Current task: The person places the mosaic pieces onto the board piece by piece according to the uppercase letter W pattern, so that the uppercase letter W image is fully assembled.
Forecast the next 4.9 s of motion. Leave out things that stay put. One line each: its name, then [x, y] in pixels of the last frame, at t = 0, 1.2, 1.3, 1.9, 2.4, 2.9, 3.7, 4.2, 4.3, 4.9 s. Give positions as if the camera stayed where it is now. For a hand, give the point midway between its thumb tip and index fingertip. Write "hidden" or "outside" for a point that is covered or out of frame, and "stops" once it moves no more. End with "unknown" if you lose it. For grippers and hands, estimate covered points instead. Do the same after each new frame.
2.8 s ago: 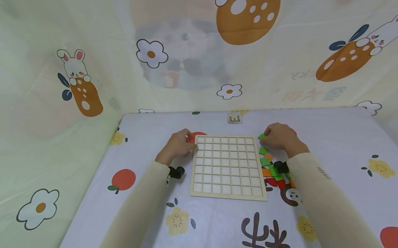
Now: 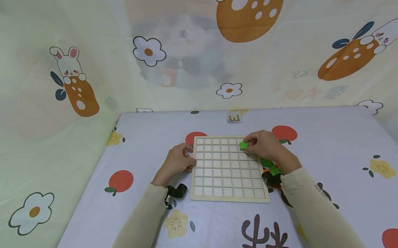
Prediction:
right hand: [248, 147] [247, 148] [247, 148] [248, 148] [247, 148] [247, 146] [271, 153] [271, 155] [271, 156] [271, 160]

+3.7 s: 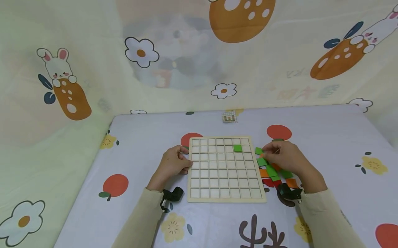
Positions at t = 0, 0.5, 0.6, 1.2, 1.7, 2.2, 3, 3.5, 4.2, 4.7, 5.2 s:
orange square mosaic tile: [264, 158] [264, 158] [264, 158] [264, 158] [264, 158] [264, 157] [256, 154] [257, 153] [256, 152] [250, 150] [246, 150]
right hand: [266, 153] [266, 155] [267, 155] [266, 160] [269, 159] [268, 157] [261, 151] [261, 151] [258, 151] [254, 151] [250, 152]

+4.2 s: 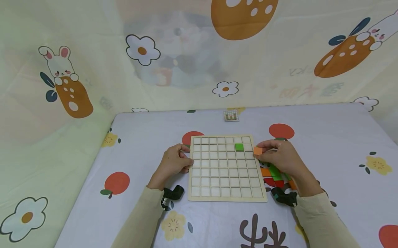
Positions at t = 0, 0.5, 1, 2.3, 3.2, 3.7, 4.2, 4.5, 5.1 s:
orange square mosaic tile: [257, 151] [252, 149] [248, 149] [241, 154] stops
right hand: [260, 151] [256, 150] [252, 151] [247, 155] [246, 155] [247, 155] [247, 155] [247, 156] [253, 155]

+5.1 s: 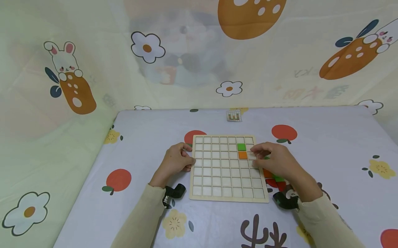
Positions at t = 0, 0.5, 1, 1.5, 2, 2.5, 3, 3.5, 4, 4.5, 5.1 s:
green square mosaic tile: hidden hidden [276, 172] [277, 173] [276, 173] [269, 167] [261, 163] [251, 162] [246, 162] stops
right hand: [256, 156] [269, 162] [278, 169] [279, 172] [278, 173] [273, 164] [266, 162] [257, 162] [252, 162] stops

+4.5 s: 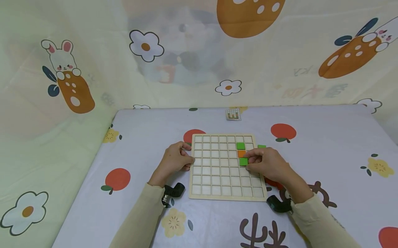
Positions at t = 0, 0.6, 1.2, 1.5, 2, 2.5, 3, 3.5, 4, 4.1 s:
right hand: [250, 162] [250, 162] [250, 162] [250, 162] [250, 162] [253, 162] [269, 170] [285, 181] stops

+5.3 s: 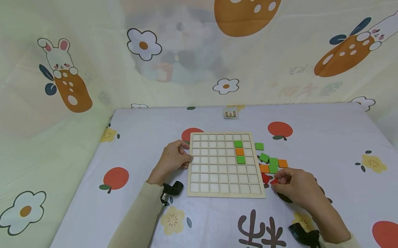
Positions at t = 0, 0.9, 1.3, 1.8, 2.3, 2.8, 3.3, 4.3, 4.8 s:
right hand: [277, 180] [275, 178] [275, 179] [274, 180] [275, 181] [274, 177] [264, 163] [246, 144] [245, 144]

